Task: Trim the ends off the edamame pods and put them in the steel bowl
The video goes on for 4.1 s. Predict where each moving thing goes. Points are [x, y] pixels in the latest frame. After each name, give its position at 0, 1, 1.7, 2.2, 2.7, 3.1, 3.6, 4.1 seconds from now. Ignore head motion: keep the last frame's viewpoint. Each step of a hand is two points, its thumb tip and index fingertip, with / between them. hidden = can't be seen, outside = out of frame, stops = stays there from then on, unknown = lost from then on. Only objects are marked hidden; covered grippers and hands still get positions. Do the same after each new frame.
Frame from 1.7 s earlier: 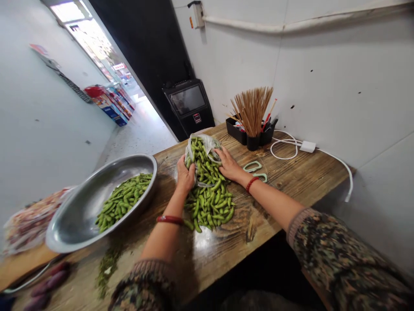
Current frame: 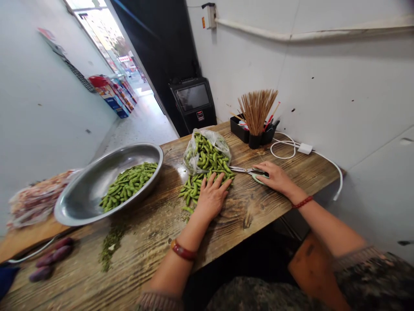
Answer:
scissors with pale green handles: [251, 172] [265, 181] [212, 166] [211, 176] [208, 184] [205, 184] stops
handful of edamame pods: hidden [188, 187] [186, 189] [189, 182] [180, 182] [183, 184] [181, 190] [182, 193]
left hand: [226, 192]/[232, 181] [188, 188]/[191, 186] [193, 192]/[192, 190] [189, 183]/[190, 181] [182, 185]/[182, 182] [184, 186]/[185, 183] [189, 188]/[189, 185] [193, 189]/[193, 187]
right hand: [257, 176]/[252, 167] [269, 186]/[267, 178] [209, 176]/[203, 169] [207, 188]/[202, 174] [207, 198]/[203, 180] [208, 197]/[203, 178] [208, 197]/[205, 180] [207, 201]/[203, 182]

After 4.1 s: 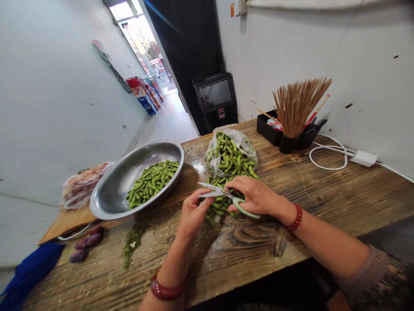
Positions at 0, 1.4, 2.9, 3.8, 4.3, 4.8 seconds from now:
scissors with pale green handles: [228, 194] [229, 190] [227, 193] [227, 193] [227, 194] [231, 184]
handful of edamame pods: [202, 199] [203, 192] [212, 201] [211, 202] [211, 201] [194, 196]
left hand: [215, 196]/[215, 193] [204, 192]/[200, 190] [212, 195]/[214, 193] [211, 195]/[213, 194] [214, 195]/[215, 195] [204, 192]/[204, 192]
right hand: [230, 211]/[226, 189] [230, 206]/[226, 185] [229, 211]/[224, 187] [229, 209]/[223, 188] [230, 208]/[224, 188] [230, 197]/[228, 180]

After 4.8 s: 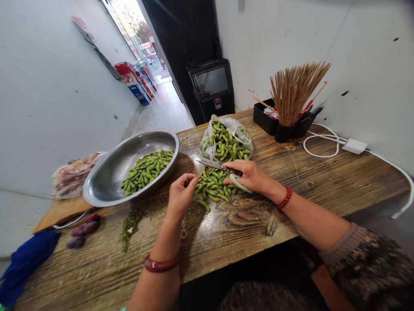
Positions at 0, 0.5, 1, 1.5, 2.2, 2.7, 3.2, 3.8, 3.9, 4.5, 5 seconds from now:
scissors with pale green handles: [225, 171] [225, 172] [223, 179] [222, 181] [224, 175] [222, 178] [222, 178] [222, 179] [222, 177] [223, 175] [224, 172]
handful of edamame pods: [189, 183] [195, 183] [196, 185] [197, 186] [198, 178] [196, 185] [197, 187] [194, 184] [193, 184] [200, 184] [192, 181]
left hand: [198, 179]/[198, 180] [203, 183]/[202, 183] [207, 182]/[208, 178] [209, 184]/[210, 180] [204, 181]/[203, 179] [203, 181]/[199, 180] [205, 181]/[201, 181] [199, 178]/[196, 179] [195, 177]/[193, 178] [209, 183]/[209, 182] [203, 180]/[200, 180]
right hand: [225, 184]/[223, 168] [224, 185]/[222, 169] [224, 196]/[218, 174] [224, 196]/[218, 176] [223, 190]/[220, 172] [223, 195]/[218, 172] [223, 197]/[218, 174] [224, 193]/[219, 176] [224, 191]/[219, 176] [225, 187]/[220, 172] [224, 186]/[221, 169]

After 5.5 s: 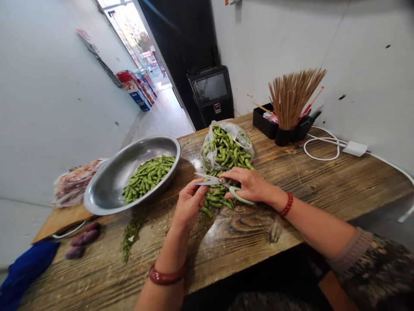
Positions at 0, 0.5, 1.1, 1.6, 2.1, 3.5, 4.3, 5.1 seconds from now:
handful of edamame pods: [197, 188] [199, 189] [193, 193] [198, 197] [200, 197] [206, 195] [204, 194] [196, 193]
left hand: [208, 186]/[208, 181] [209, 186]/[211, 185] [199, 183]/[196, 182] [206, 186]/[203, 186] [207, 185]/[204, 187] [212, 198]/[215, 197] [209, 195]/[210, 195] [209, 189]/[206, 187]

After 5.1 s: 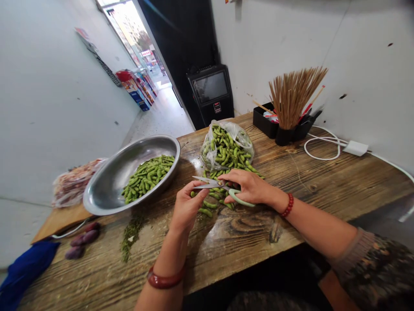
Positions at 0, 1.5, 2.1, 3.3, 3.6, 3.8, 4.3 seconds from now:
scissors with pale green handles: [224, 186] [224, 183] [225, 179] [225, 175] [224, 183] [224, 184] [224, 179]
left hand: [209, 189]/[206, 187] [206, 186]/[203, 184] [199, 183]/[199, 181] [206, 185]/[205, 188] [206, 185]/[204, 191] [207, 186]/[205, 188] [205, 186]/[204, 184]
right hand: [226, 204]/[218, 179] [225, 200]/[219, 177] [225, 193]/[221, 176] stops

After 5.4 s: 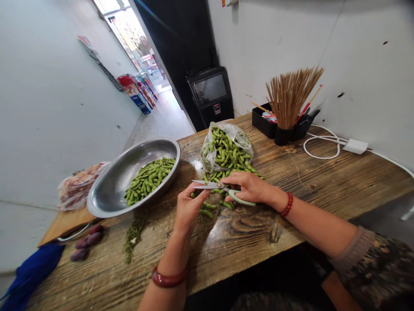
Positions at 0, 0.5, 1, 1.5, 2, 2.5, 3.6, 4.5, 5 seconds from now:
scissors with pale green handles: [224, 187] [225, 181] [224, 182] [223, 184] [223, 181] [227, 174] [228, 172] [224, 182] [225, 183]
handful of edamame pods: [195, 194] [191, 190] [193, 197] [197, 197] [197, 194] [125, 166] hidden hidden hidden
single green edamame pod: hidden hidden hidden hidden hidden hidden [204, 178] [196, 182] [199, 183]
left hand: [211, 191]/[210, 188] [203, 186]/[199, 186] [200, 184]/[197, 186] [206, 186]/[203, 188] [199, 183]/[197, 186] [123, 158]/[124, 159] [211, 183]/[209, 178] [201, 184]/[199, 182] [203, 184]/[201, 184]
right hand: [226, 201]/[220, 184] [225, 198]/[221, 180] [226, 200]/[220, 178] [225, 202]/[220, 180] [225, 197]/[221, 178] [226, 187]/[224, 170] [226, 185]/[223, 170] [225, 199]/[217, 176] [224, 199]/[219, 179]

